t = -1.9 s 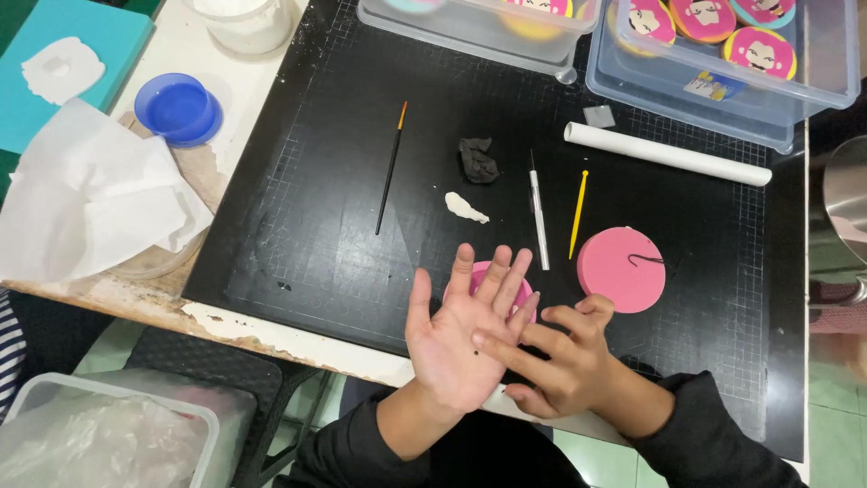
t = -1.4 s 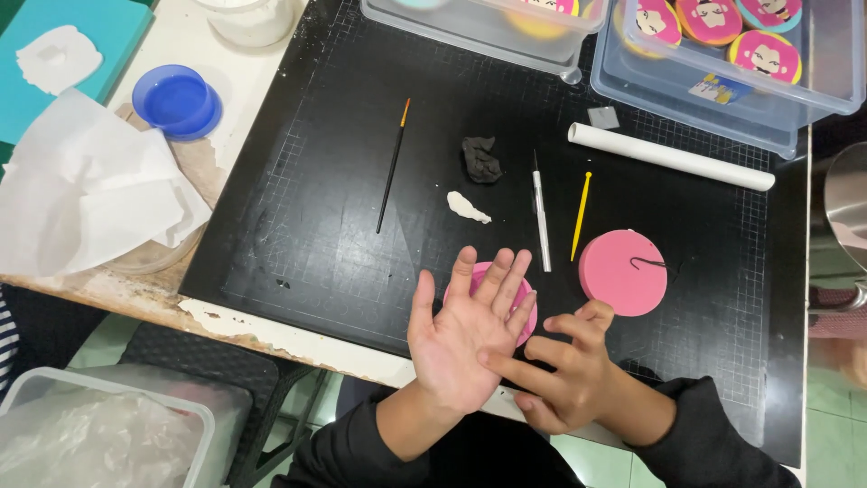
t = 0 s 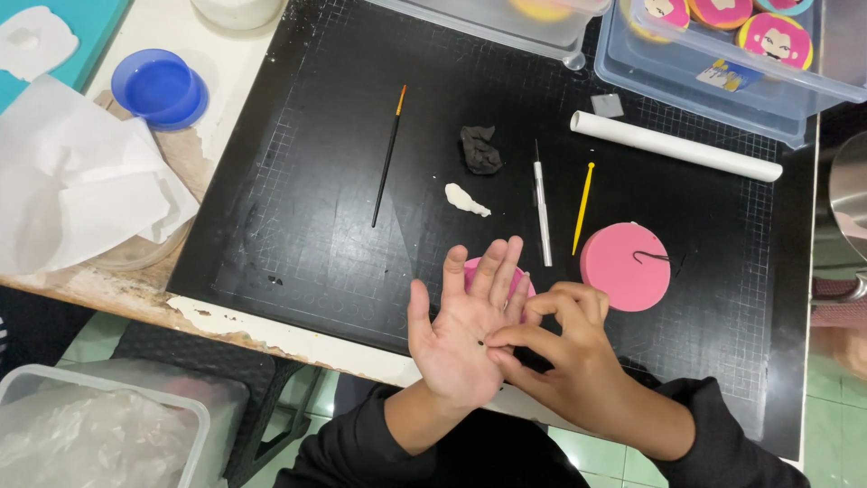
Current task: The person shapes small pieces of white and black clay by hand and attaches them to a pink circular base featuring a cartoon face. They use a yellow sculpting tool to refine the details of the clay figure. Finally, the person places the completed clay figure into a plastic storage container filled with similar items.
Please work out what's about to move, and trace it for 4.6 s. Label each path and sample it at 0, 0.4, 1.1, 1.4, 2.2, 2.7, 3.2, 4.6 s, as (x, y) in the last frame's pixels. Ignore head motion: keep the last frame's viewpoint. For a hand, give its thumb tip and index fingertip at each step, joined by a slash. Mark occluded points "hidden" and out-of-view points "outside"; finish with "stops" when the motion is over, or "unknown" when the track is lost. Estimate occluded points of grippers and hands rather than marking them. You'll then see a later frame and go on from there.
tiny black clay ball: (481, 343) (485, 341) hidden hidden hidden hidden hidden (472, 363)
left hand: (417, 282)/(464, 254) (423, 291)/(468, 260) (525, 346)/(524, 337) (518, 329)/(514, 331) (414, 254)/(418, 249) (414, 262)/(420, 260) (476, 300)/(504, 293) (423, 285)/(470, 245)
right hand: (491, 352)/(493, 344) (490, 344)/(495, 341) (531, 328)/(538, 330) (527, 318)/(532, 317) (497, 179)/(493, 166) (500, 174)/(506, 173) (494, 313)/(491, 298) (522, 435)/(490, 358)

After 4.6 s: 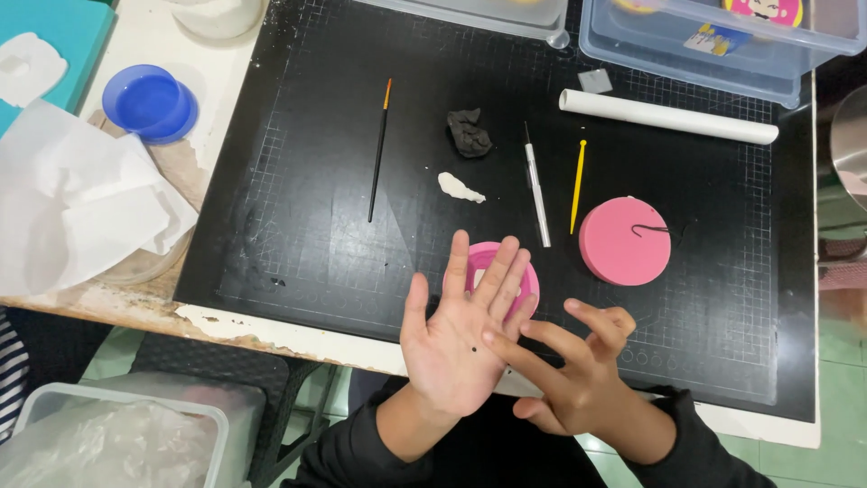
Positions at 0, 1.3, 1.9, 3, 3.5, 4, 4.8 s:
tiny black clay ball: (474, 348) (479, 342) (475, 336) hidden hidden (491, 291) (491, 291)
left hand: (420, 276)/(464, 233) (418, 278)/(462, 233) (408, 303)/(436, 252) (506, 343)/(483, 281) stops
right hand: (526, 414)/(490, 342) (539, 401)/(489, 344) (480, 343)/(487, 335) (533, 309)/(508, 296) (526, 317)/(502, 299) (523, 324)/(504, 298) (524, 328)/(499, 302)

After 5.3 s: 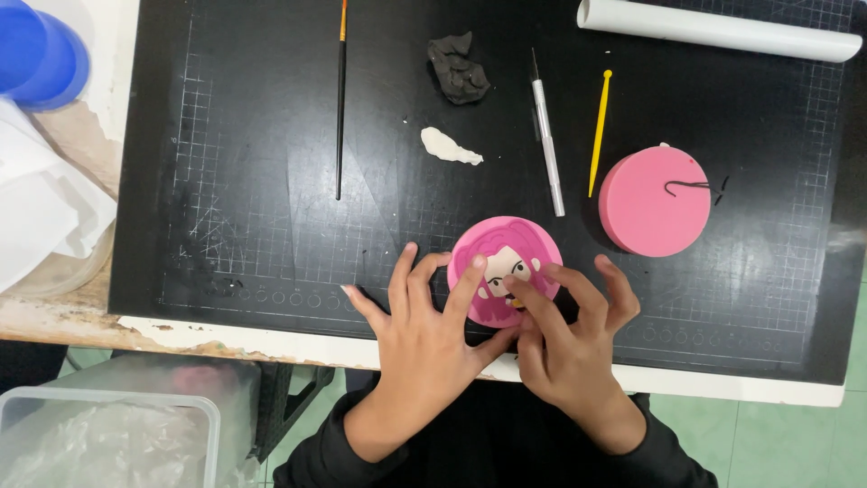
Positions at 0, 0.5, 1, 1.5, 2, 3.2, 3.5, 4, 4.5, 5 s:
yellow sculpting tool: (600, 131) (600, 131) (600, 131) (600, 131) (600, 131) (557, 130) (566, 123) (583, 105) (557, 256) (549, 262)
left hand: (519, 324)/(479, 257) (520, 327)/(479, 257) (521, 324)/(479, 260) (516, 326)/(480, 258) (503, 338)/(451, 247) (457, 309)/(457, 295) (452, 312)/(455, 300) (480, 315)/(457, 281) (508, 324)/(461, 271) (508, 324)/(462, 270)
right hand: (543, 316)/(512, 284) (540, 320)/(503, 287) (537, 316)/(501, 285) (609, 265)/(574, 242) (638, 102)/(625, 92) (543, 121)/(577, 127) (568, 112)/(578, 121) (580, 134)/(590, 121) (514, 269)/(503, 261) (511, 274)/(517, 262)

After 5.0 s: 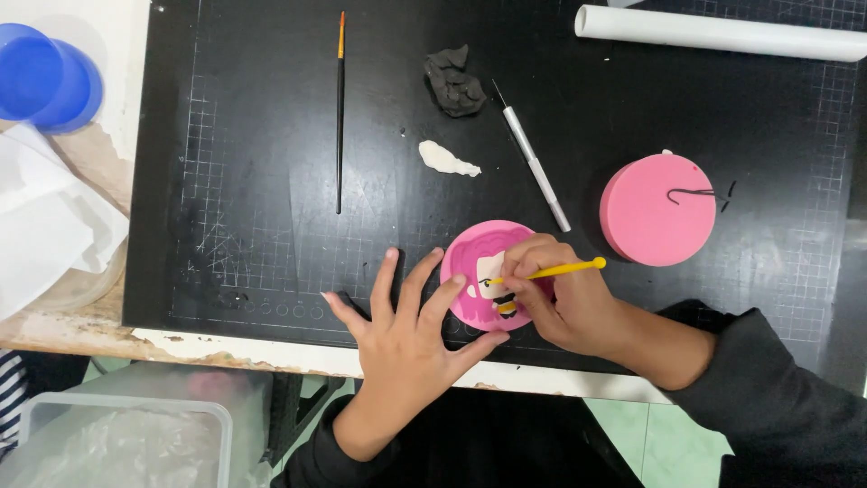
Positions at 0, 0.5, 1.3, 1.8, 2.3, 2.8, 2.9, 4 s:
yellow sculpting tool: (547, 272) (544, 273) (551, 272) (541, 275) (581, 122) (549, 144) stops
elongated white clay piece: (447, 160) (447, 160) (447, 160) (447, 160) (447, 160) (447, 160) (447, 160) (466, 173)
left hand: (509, 334)/(462, 281) (509, 333)/(462, 277) (509, 332)/(461, 280) (509, 331)/(461, 281) (459, 287)/(447, 239) (407, 63)/(418, 25) (413, 62)/(418, 35) (487, 147)/(497, 150)
right hand: (511, 284)/(516, 272) (505, 294)/(509, 272) (514, 283)/(518, 271) (500, 298)/(506, 275) (562, 140)/(593, 57) (580, 79)/(574, 70) (531, 97)/(523, 92) (503, 151)/(499, 147)

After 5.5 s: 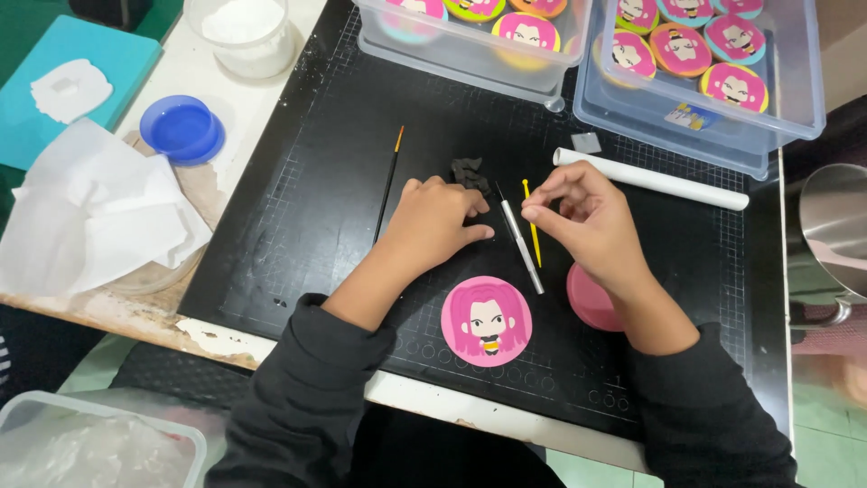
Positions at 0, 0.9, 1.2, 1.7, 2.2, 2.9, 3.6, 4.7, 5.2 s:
elongated white clay piece: hidden (511, 208) (509, 207) (477, 230) (476, 231) (458, 242) (472, 244) (451, 239) (451, 239)
left hand: (483, 233)/(481, 210) (509, 213)/(514, 213) (508, 216)/(513, 216) (477, 220)/(477, 221) (455, 250)/(459, 251) (446, 248)/(448, 240) (460, 249)/(466, 239) (392, 229)/(412, 210) (371, 230)/(389, 219)
right hand: (524, 210)/(542, 191) (519, 214)/(523, 206) (516, 219)/(518, 216) (516, 219)/(519, 217) (523, 213)/(515, 209) (506, 236)/(509, 226) (486, 251)/(485, 246) (487, 247)/(481, 249) (483, 245)/(475, 257)

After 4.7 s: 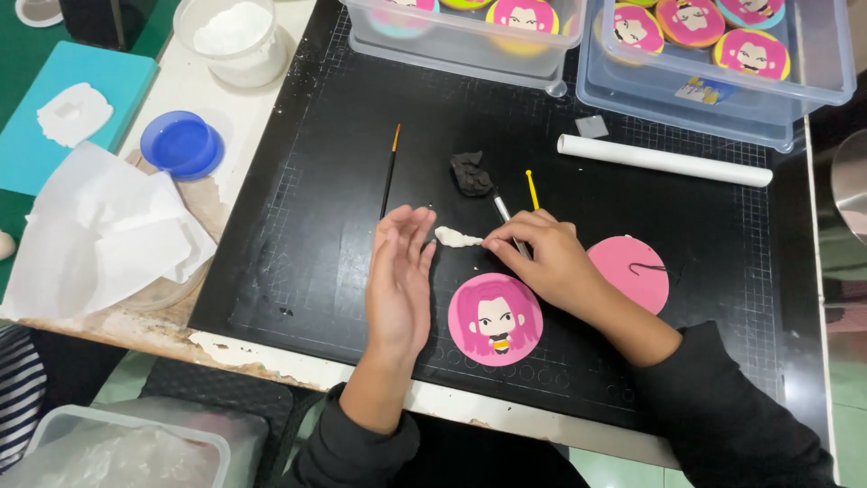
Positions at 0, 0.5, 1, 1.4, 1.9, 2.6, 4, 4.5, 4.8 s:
left hand: (391, 233)/(412, 211) (372, 234)/(390, 221) (371, 237)/(387, 224) (371, 235)/(387, 223) (402, 235)/(423, 222) (389, 236)/(409, 222) (407, 261)/(442, 250) (409, 262)/(446, 251) (415, 263)/(449, 253)
right hand: (492, 244)/(486, 246) (488, 242)/(481, 254) (511, 281)/(490, 273) (514, 251)/(486, 246) (488, 248)/(487, 243) (504, 227)/(506, 232) (487, 364)/(460, 330) (497, 369)/(467, 332) (501, 361)/(469, 321)

